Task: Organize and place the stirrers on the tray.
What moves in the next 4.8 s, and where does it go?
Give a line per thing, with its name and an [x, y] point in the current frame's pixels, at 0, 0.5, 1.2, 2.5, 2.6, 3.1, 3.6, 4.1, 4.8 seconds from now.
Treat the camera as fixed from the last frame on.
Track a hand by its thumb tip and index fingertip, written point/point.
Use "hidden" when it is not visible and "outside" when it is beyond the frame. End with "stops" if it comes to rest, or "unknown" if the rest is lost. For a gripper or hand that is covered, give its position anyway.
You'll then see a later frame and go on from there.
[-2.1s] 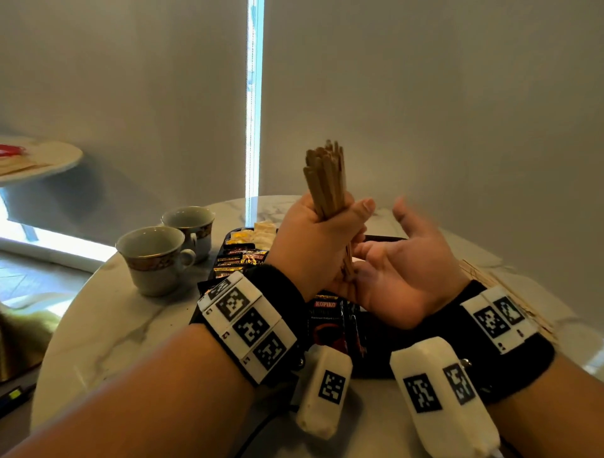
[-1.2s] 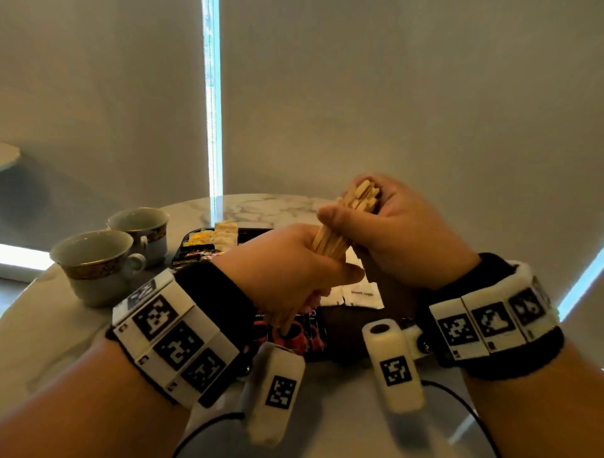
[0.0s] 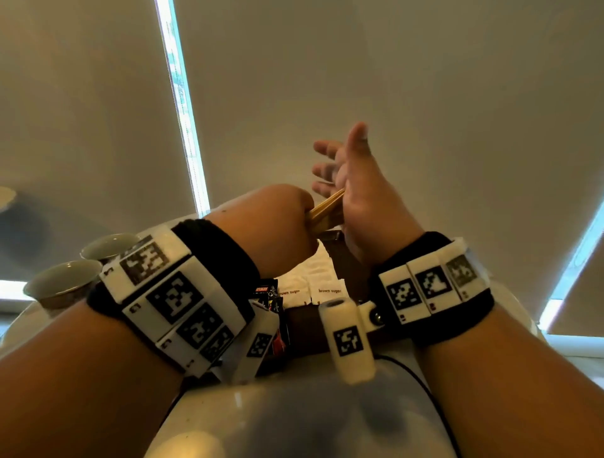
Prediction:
bundle of wooden stirrers: [307, 219] [243, 147] [291, 182] [305, 217] [302, 217] [302, 213] [316, 224] [248, 164] [282, 184]
left hand: [316, 233]/[309, 229] [265, 106]/[267, 129] [319, 173]/[310, 185] [331, 224]/[319, 228] [323, 222]/[312, 228] [321, 215]/[314, 221] [326, 225]/[324, 223] [266, 119]/[270, 140] [312, 162]/[299, 180]
right hand: [352, 110]/[305, 141] [361, 166]/[296, 206] [358, 162]/[282, 200] [334, 174]/[311, 188] [344, 159]/[327, 172] [362, 129]/[342, 149] [327, 149]/[300, 174] [342, 170]/[293, 222] [334, 158]/[272, 202]

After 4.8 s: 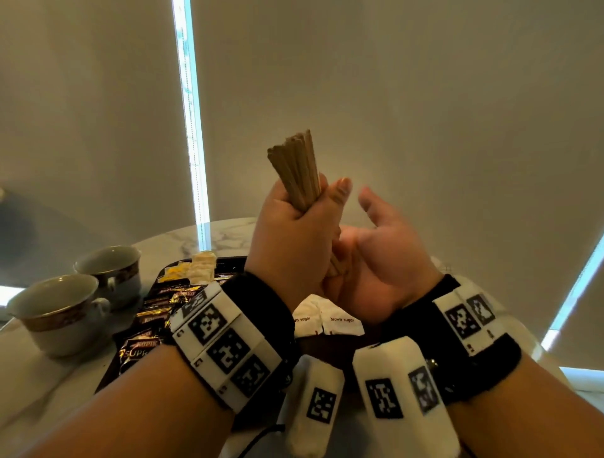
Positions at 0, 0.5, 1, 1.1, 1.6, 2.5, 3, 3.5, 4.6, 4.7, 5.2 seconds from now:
bundle of wooden stirrers: [311, 208] [348, 243] [338, 246] [337, 250] [348, 256] [401, 217] [370, 217] [384, 218] [304, 198] [300, 197] [310, 235]
left hand: [345, 186]/[332, 205] [375, 264]/[368, 248] [356, 259]/[350, 261] [356, 263]/[348, 266] [364, 267]/[354, 265] [286, 172]/[356, 216] [280, 171]/[344, 214] [294, 162]/[351, 204] [332, 190]/[333, 210] [331, 179]/[336, 208] [336, 219]/[339, 242]
right hand: [364, 183]/[293, 224] [347, 199]/[364, 222] [405, 148]/[365, 192] [467, 132]/[384, 152] [363, 201]/[345, 196] [498, 99]/[479, 178] [418, 115]/[420, 188] [448, 134]/[452, 182] [369, 179]/[347, 200] [317, 220]/[323, 222] [300, 262]/[284, 242]

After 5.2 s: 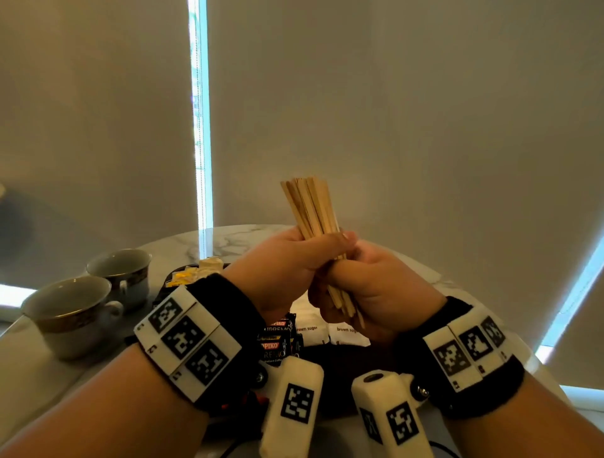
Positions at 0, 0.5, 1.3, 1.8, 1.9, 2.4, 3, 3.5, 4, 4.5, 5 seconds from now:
bundle of wooden stirrers: [327, 247] [300, 261] [294, 252] [286, 251] [285, 253] [341, 256] [369, 282] [353, 285] [362, 291] stops
left hand: [352, 233]/[354, 255] [283, 174]/[284, 195] [309, 170]/[305, 188] [272, 164]/[272, 185] [268, 166]/[269, 188] [305, 201]/[311, 217] [261, 196]/[274, 214] [263, 199]/[274, 214] [264, 199]/[280, 215] [264, 202]/[281, 218] [269, 210]/[285, 224]
right hand: [316, 273]/[301, 253] [302, 278]/[291, 281] [326, 226]/[271, 278] [297, 289]/[283, 281] [311, 280]/[293, 278] [337, 283]/[325, 250] [368, 296]/[376, 298] [347, 294]/[367, 296] [365, 306]/[369, 319] [410, 275]/[426, 277] [404, 307]/[440, 297]

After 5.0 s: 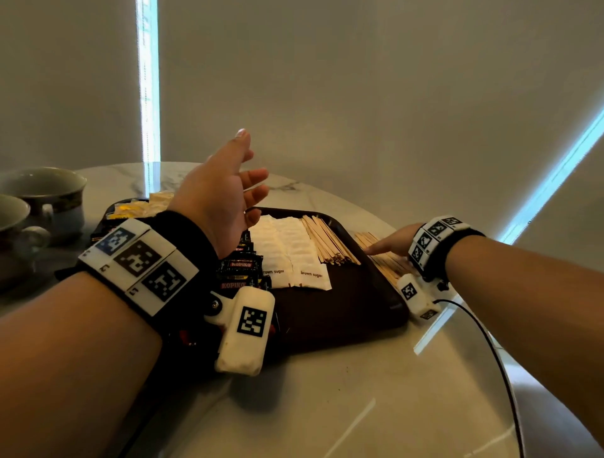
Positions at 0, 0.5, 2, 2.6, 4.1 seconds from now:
bundle of wooden stirrers: [385, 260] [385, 260] [386, 257] [390, 250] [303, 216]
left hand: [244, 134]/[260, 155] [242, 130]/[260, 154] [241, 126]/[259, 151] [238, 125]/[258, 150] [325, 188]/[322, 196]
right hand: [366, 256]/[397, 249] [372, 263]/[397, 250] [382, 271]/[394, 267] [387, 263]/[394, 265] [282, 224]/[266, 198]

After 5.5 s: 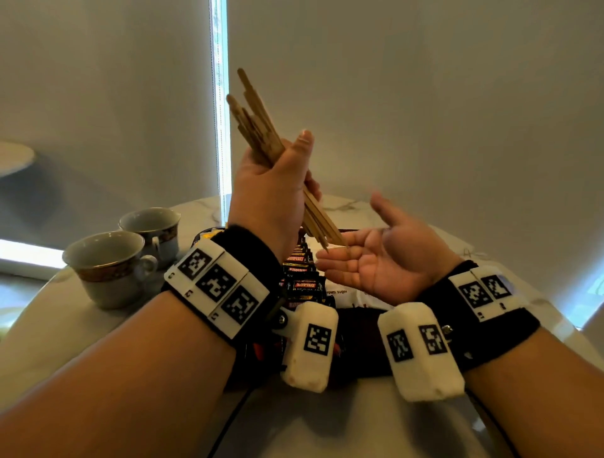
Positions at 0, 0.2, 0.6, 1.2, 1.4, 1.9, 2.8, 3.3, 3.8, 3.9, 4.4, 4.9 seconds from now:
bundle of wooden stirrers: [283, 165] [300, 170] [317, 170] [334, 187] [365, 215] [359, 218] [356, 226] [316, 171] [330, 183] [330, 179] [341, 176] [364, 204]
left hand: [308, 136]/[299, 157] [327, 147]/[315, 162] [351, 162]/[340, 177] [367, 188]/[356, 191] [388, 239]/[387, 227] [377, 236]/[375, 225] [379, 245]/[373, 212] [352, 155]/[346, 162] [366, 171]/[358, 177] [366, 169]/[358, 175] [383, 171]/[374, 179] [399, 216]/[392, 217]
right hand: [368, 192]/[322, 247] [395, 171]/[310, 223] [426, 155]/[315, 187] [418, 141]/[364, 178] [367, 179]/[361, 187] [545, 96]/[442, 117] [388, 178]/[383, 149] [412, 177]/[347, 223] [419, 167]/[325, 194] [417, 166]/[325, 196] [401, 173]/[330, 209] [472, 104]/[393, 156]

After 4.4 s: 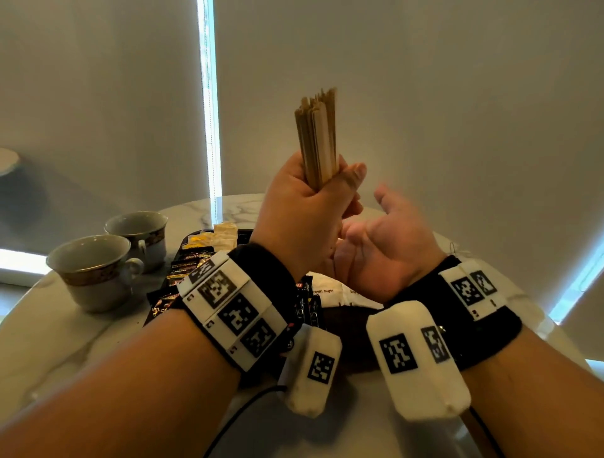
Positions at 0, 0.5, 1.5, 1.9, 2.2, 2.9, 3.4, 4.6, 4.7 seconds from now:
bundle of wooden stirrers: [321, 178] [344, 204] [344, 237] [343, 239] [339, 238] [309, 175] [350, 192] [337, 236] [339, 237]
left hand: [361, 172]/[353, 180] [378, 215]/[370, 216] [370, 240]/[367, 241] [368, 243]/[366, 242] [365, 239]/[360, 237] [354, 153]/[335, 171] [393, 184]/[377, 195] [351, 238]/[353, 235] [356, 238]/[356, 232]
right hand: [381, 173]/[314, 210] [440, 108]/[372, 157] [497, 130]/[391, 121] [472, 131]/[367, 129] [456, 136]/[350, 141] [367, 183]/[299, 217] [369, 176]/[314, 181] [427, 133]/[343, 152] [431, 109]/[351, 157]

